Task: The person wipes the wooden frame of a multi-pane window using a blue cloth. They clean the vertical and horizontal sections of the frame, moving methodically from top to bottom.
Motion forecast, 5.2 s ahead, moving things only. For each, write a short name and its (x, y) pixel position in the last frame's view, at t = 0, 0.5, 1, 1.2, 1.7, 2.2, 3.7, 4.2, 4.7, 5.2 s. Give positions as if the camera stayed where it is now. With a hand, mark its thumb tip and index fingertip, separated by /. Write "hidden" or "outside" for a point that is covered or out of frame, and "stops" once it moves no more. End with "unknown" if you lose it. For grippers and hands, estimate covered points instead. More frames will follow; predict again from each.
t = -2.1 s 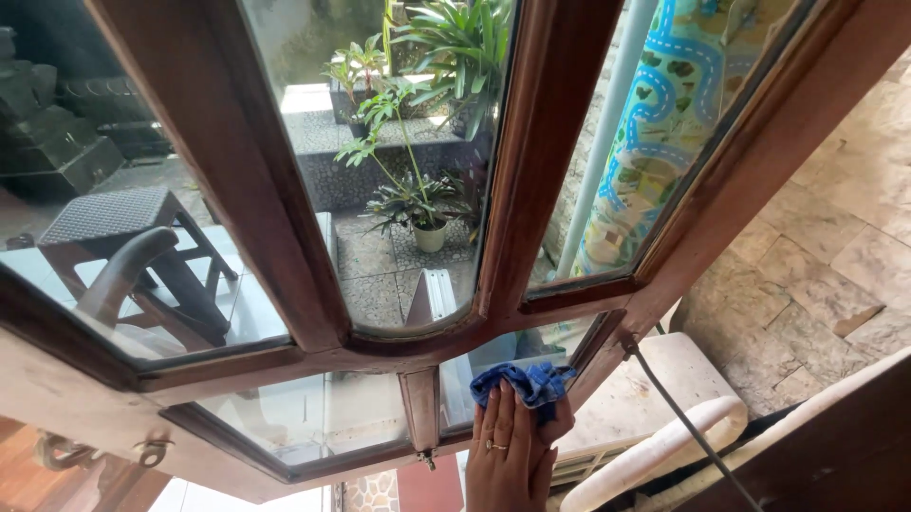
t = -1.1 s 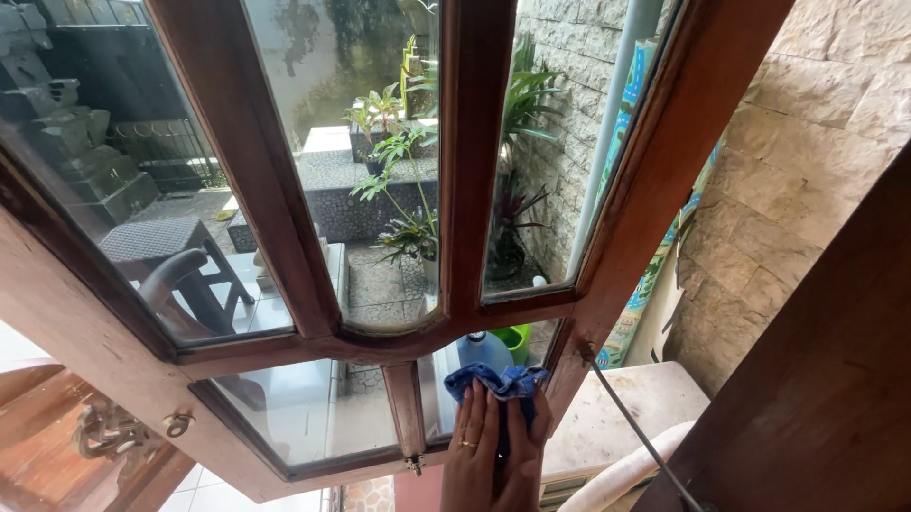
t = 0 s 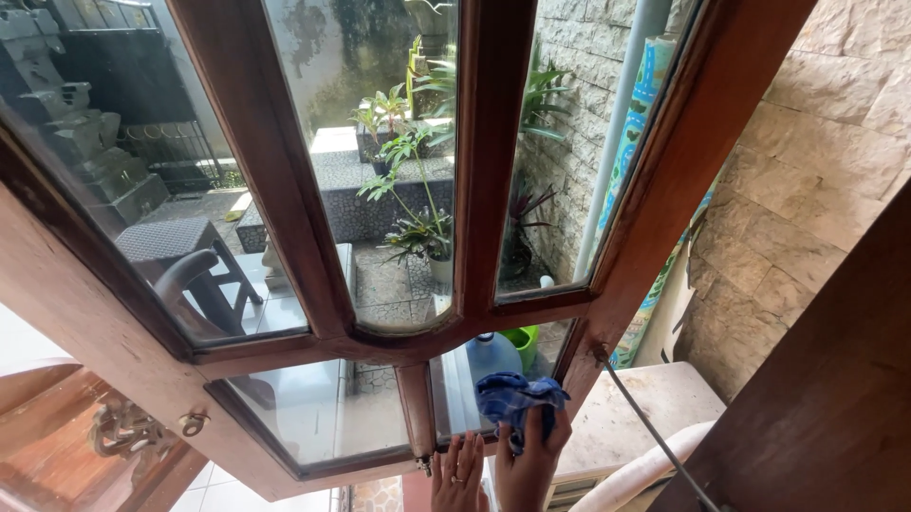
blue checked cloth: (520, 400) (486, 422) (512, 402) (498, 409) (514, 398) (482, 413) (487, 410) (496, 406) (488, 424) (515, 404)
left hand: (469, 474)/(480, 436) (489, 470)/(485, 441) (473, 481)/(481, 436) (483, 470)/(482, 438) (473, 489)/(481, 437) (479, 470)/(473, 442) (478, 470)/(476, 442) (477, 473)/(482, 440) (487, 471)/(484, 442) (459, 476)/(474, 444)
right hand: (504, 423)/(530, 400) (485, 445)/(498, 415) (504, 425)/(523, 399) (489, 434)/(510, 407) (504, 425)/(530, 396) (475, 438)/(500, 403) (478, 436)/(501, 405) (490, 433)/(513, 400) (482, 449)/(502, 415) (505, 429)/(528, 402)

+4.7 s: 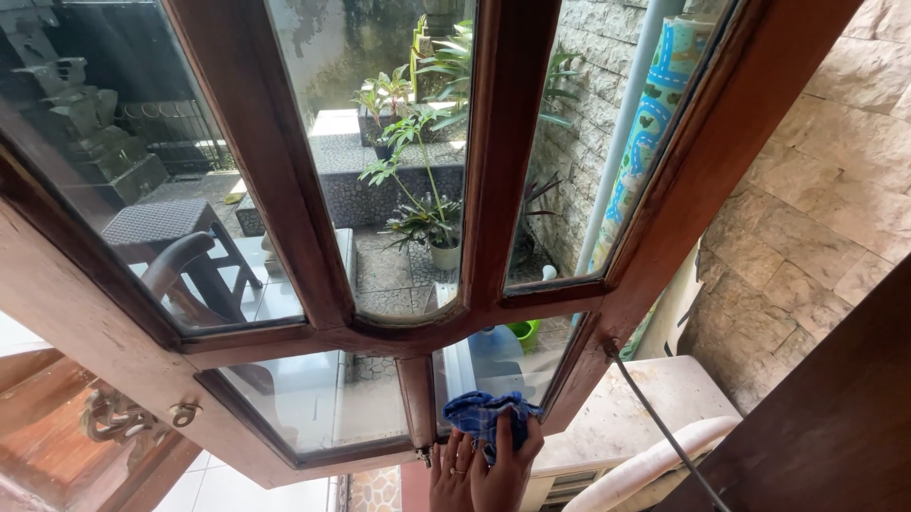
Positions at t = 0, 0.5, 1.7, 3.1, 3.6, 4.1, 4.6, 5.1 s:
blue checked cloth: (490, 417) (518, 398) (483, 416) (494, 406) (491, 384) (492, 391) (490, 375) (521, 369)
left hand: (487, 464)/(484, 435) (459, 470)/(475, 438) (468, 458)/(462, 435) (478, 451)/(467, 432) (465, 451)/(467, 431) (468, 446)/(468, 429) (478, 440)/(472, 427) (468, 448)/(472, 429)
right hand: (483, 441)/(504, 409) (507, 423)/(531, 396) (472, 441)/(497, 411) (484, 433)/(510, 400) (494, 415)/(500, 392) (488, 419)/(502, 394) (485, 405)/(498, 373) (511, 401)/(531, 374)

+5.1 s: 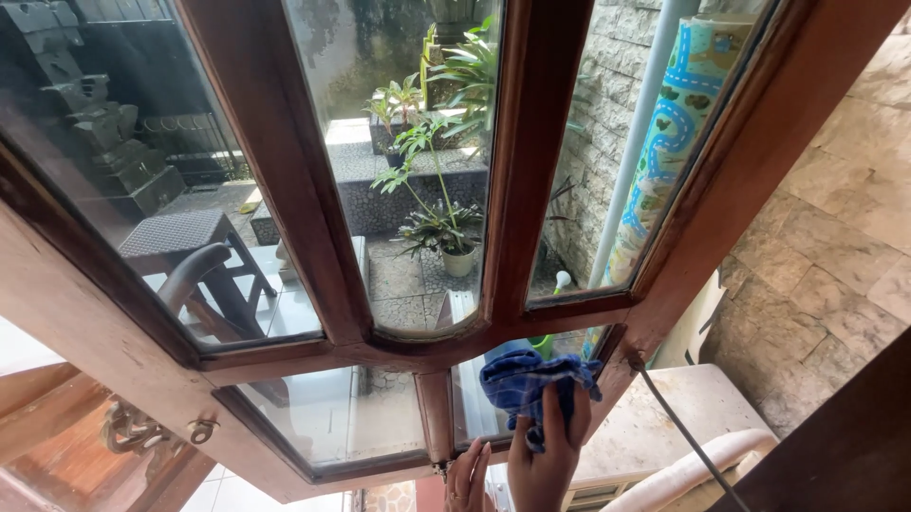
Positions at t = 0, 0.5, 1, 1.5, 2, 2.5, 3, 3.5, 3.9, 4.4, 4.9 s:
blue checked cloth: (537, 381) (499, 432) (506, 442) (532, 419) (506, 431) (497, 431) (512, 428) (511, 426) (503, 428) (523, 419) (510, 423)
right hand: (527, 415)/(547, 387) (499, 462)/(507, 429) (500, 460)/(518, 437) (522, 447)/(541, 422) (505, 453)/(521, 428) (493, 461)/(509, 433) (503, 456)/(521, 427) (507, 452)/(522, 426) (497, 456)/(514, 425) (515, 447)/(533, 419) (508, 451)/(523, 421)

